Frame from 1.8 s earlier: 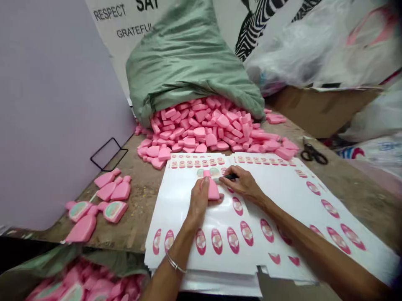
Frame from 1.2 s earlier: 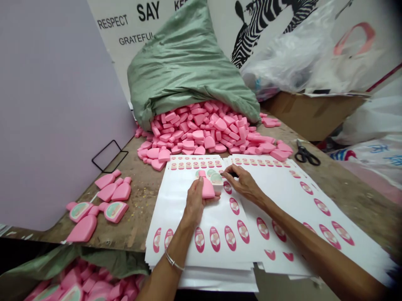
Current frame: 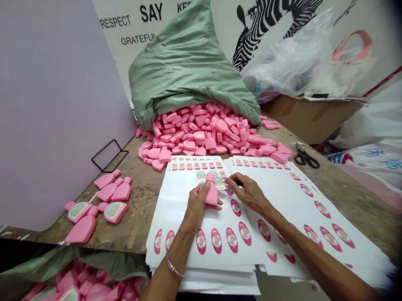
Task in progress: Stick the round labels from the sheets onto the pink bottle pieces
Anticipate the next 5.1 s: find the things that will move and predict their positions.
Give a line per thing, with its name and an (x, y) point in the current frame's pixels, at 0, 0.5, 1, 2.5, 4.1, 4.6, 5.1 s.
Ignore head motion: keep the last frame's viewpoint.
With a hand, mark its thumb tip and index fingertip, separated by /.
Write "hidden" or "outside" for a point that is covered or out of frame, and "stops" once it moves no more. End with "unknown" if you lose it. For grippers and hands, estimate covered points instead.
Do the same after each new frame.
pink bottle piece: (211, 191) (216, 194) (217, 194) (214, 192) (203, 205) hidden hidden
pink bottle piece: hidden hidden hidden hidden hidden (211, 149) (203, 167)
small black tweezers: (236, 181) (238, 185) (240, 187) (231, 194) (245, 162) (218, 144) (219, 171)
round green label: (219, 182) (224, 186) (227, 188) (214, 194) (203, 208) hidden hidden
left hand: (210, 182)/(215, 187) (214, 184)/(220, 189) (216, 184)/(224, 187) (203, 180)/(221, 184) (209, 217)/(212, 200) unknown
right hand: (227, 180)/(229, 184) (228, 184)/(234, 187) (230, 184)/(238, 188) (222, 192)/(224, 188) (230, 163)/(232, 161) (212, 142)/(215, 141) (211, 170)/(217, 180)

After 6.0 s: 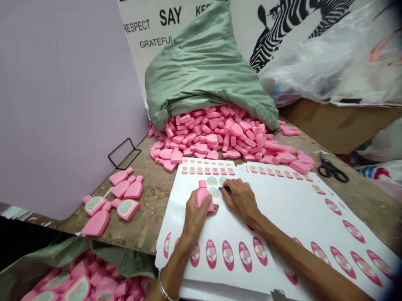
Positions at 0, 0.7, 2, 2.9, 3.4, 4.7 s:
small black tweezers: (226, 189) (227, 187) (223, 193) (220, 195) (219, 191) (214, 187)
round green label: (214, 191) (214, 191) (204, 196) (201, 198) (203, 196) (206, 198)
left hand: (212, 193)/(207, 191) (213, 193)/(205, 187) (188, 187)/(206, 190) (196, 189)/(206, 189) (209, 198)/(208, 191) (197, 185)/(214, 192)
right hand: (223, 187)/(224, 189) (222, 185)/(223, 187) (211, 190)/(209, 191) (207, 192)/(206, 194) (211, 191)/(212, 185) (203, 208)/(205, 179)

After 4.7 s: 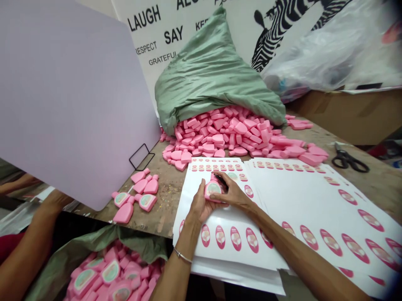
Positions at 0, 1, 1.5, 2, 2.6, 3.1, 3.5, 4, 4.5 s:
pink bottle piece: (214, 189) (215, 193) (130, 236) hidden hidden hidden hidden hidden hidden
pink bottle piece: hidden hidden hidden (205, 154) (204, 188) (207, 188) (209, 184) stops
small black tweezers: (220, 180) (222, 178) (221, 151) (212, 151) (239, 182) (232, 180) (230, 181) stops
round green label: (214, 189) (216, 192) (132, 241) hidden hidden hidden hidden hidden hidden
left hand: (205, 178)/(221, 184) (217, 184)/(223, 187) (139, 222)/(138, 214) unknown
right hand: (211, 197)/(212, 173) (217, 176)/(213, 180) (214, 152)/(216, 152) (204, 160)/(209, 152) (234, 186)/(236, 177) (231, 179)/(231, 180) (227, 180)/(228, 183) (226, 177)/(228, 180) (220, 179)/(227, 180)

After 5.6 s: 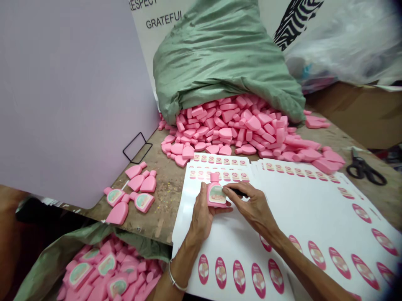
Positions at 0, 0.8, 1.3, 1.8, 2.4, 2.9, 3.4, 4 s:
pink bottle piece: hidden hidden hidden (240, 152) (230, 191) (234, 192) (233, 191) (230, 189)
small black tweezers: (237, 191) (246, 179) (244, 154) (246, 143) (254, 182) (253, 187) (251, 186) (272, 189)
round green label: (241, 186) (241, 186) (241, 186) (241, 186) (241, 186) (241, 186) (247, 190) (254, 184)
left hand: (203, 182)/(220, 183) (227, 199)/(227, 194) unknown
right hand: (226, 190)/(224, 190) (229, 188)/(234, 171) (239, 157)/(238, 154) (238, 148)/(241, 146) (251, 180)/(250, 182) (249, 185)/(250, 189) (245, 186)/(250, 188) (256, 183)/(258, 185)

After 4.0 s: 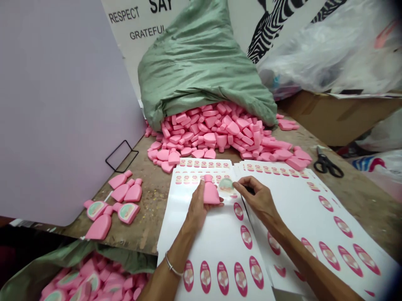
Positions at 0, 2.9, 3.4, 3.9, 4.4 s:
pink bottle piece: (210, 191) (199, 206) (189, 222) (197, 222) (200, 226)
small black tweezers: (247, 188) (214, 200) (255, 213) (297, 209) (337, 205)
white label sheet: (207, 230) (207, 230) (207, 222) (250, 221) (294, 220)
left hand: (203, 180)/(214, 184) (203, 192)/(206, 189) (194, 214)/(197, 213) (203, 214)/(206, 214) (204, 218)/(206, 219)
right hand: (234, 183)/(236, 185) (205, 197)/(205, 202) (246, 211)/(255, 220) unknown

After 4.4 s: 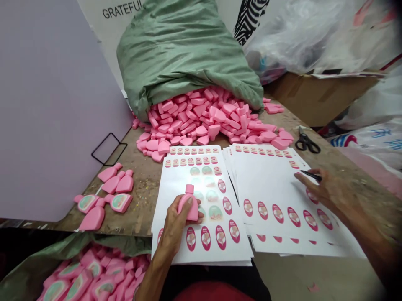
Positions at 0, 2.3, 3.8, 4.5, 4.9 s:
pink bottle piece: (189, 205) (202, 216) hidden hidden hidden
small black tweezers: (312, 176) (223, 213) (217, 133) (215, 205) (213, 208)
white label sheet: (276, 194) (270, 185) stops
round green label: (215, 212) (203, 220) hidden hidden hidden
left hand: (192, 197)/(196, 199) (189, 207)/(201, 204) unknown
right hand: (296, 173)/(306, 174) (210, 214)/(209, 211) (214, 137)/(216, 130) (213, 204)/(213, 203) (210, 207)/(210, 209)

